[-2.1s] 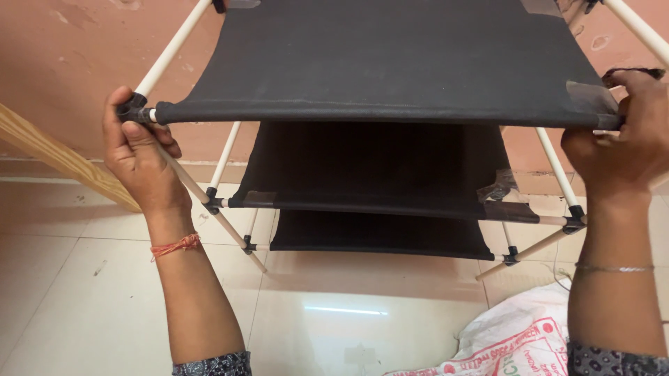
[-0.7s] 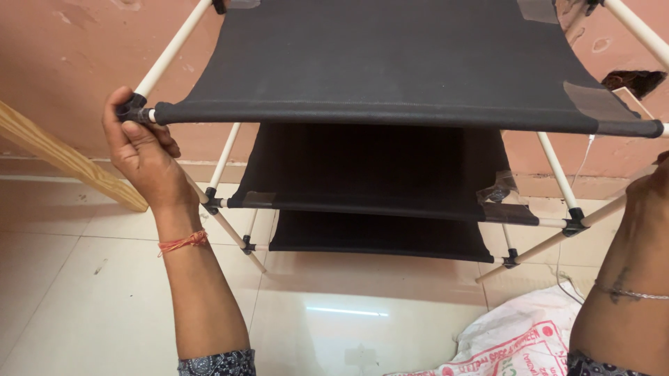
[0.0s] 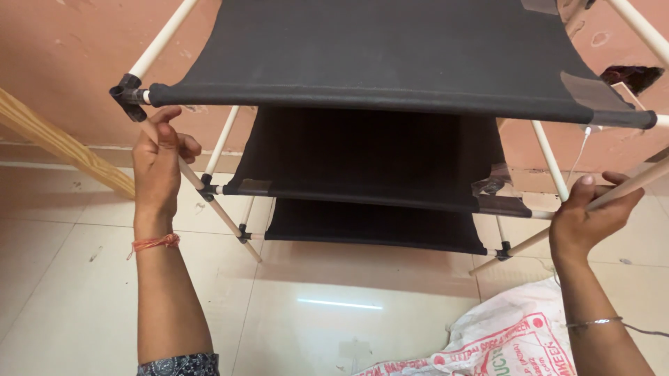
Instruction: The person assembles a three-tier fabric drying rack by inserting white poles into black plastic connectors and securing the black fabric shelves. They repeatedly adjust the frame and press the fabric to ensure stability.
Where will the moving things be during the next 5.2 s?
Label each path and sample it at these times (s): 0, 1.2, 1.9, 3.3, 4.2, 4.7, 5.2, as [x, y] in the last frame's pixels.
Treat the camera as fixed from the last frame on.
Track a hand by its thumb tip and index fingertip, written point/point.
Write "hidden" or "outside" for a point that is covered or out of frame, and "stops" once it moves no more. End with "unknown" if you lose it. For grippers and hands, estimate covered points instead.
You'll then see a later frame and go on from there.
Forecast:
left hand: [161, 122]/[179, 111] [183, 131]/[191, 122] [136, 94]/[102, 67] [147, 96]/[134, 85] [214, 182]/[218, 168] [211, 181]/[210, 160] [209, 179]/[205, 159]
right hand: [596, 174]/[612, 175] outside/[663, 144] outside outside/[664, 137] [302, 213]/[295, 196] [222, 201]/[216, 185] [218, 195]/[221, 185]

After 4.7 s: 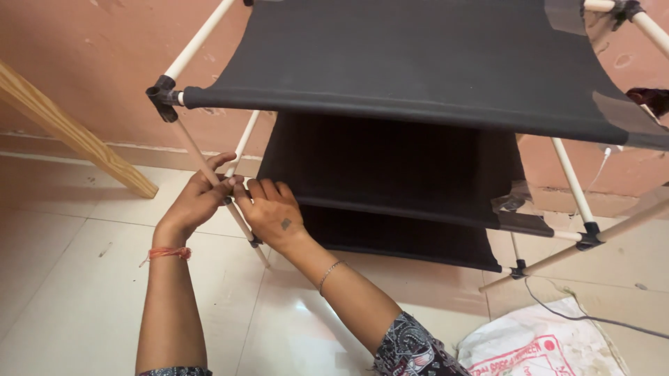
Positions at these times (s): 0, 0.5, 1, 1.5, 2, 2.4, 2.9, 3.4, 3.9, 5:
right hand: [245, 200]/[240, 184] [241, 194]/[245, 184] [245, 193]/[245, 188] [241, 194]/[245, 190] [246, 198]/[250, 179] [250, 196]/[248, 192] [250, 194]/[247, 190] [250, 210]/[244, 187] [396, 231]/[400, 209] [571, 223]/[555, 226]

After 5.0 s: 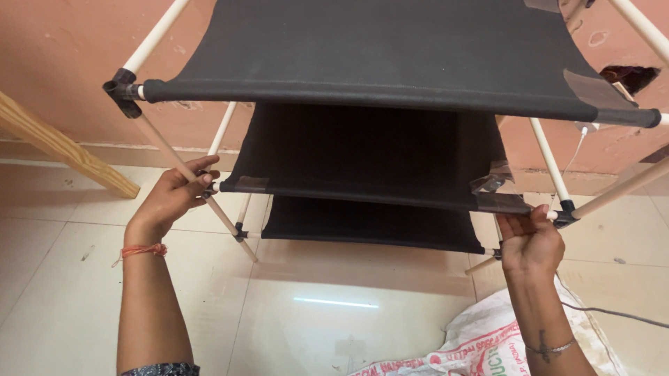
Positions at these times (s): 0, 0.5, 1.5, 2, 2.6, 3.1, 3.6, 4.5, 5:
right hand: [547, 206]/[532, 210] [548, 208]/[531, 210] [554, 208]/[543, 214] [549, 213]/[541, 207] [547, 199]/[546, 200] [534, 195]/[539, 207] [541, 201]/[549, 219] [551, 201]/[541, 207] [550, 209]/[544, 205]

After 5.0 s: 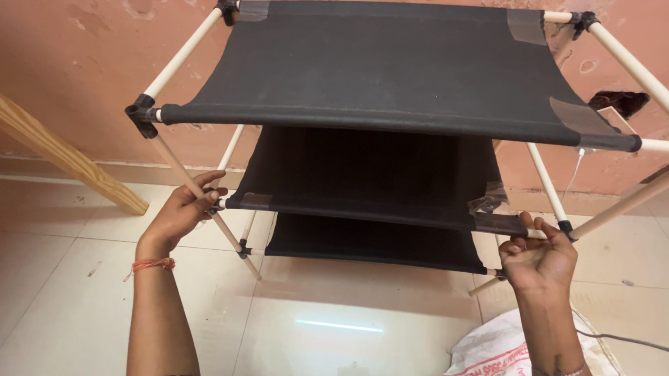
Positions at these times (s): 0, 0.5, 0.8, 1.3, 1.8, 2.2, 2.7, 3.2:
right hand: [545, 227]/[539, 223] [575, 229]/[543, 222] [572, 227]/[545, 222] [550, 218]/[548, 225] [535, 216]/[541, 231] [538, 223]/[544, 236] [541, 227]/[547, 239] [553, 232]/[545, 241]

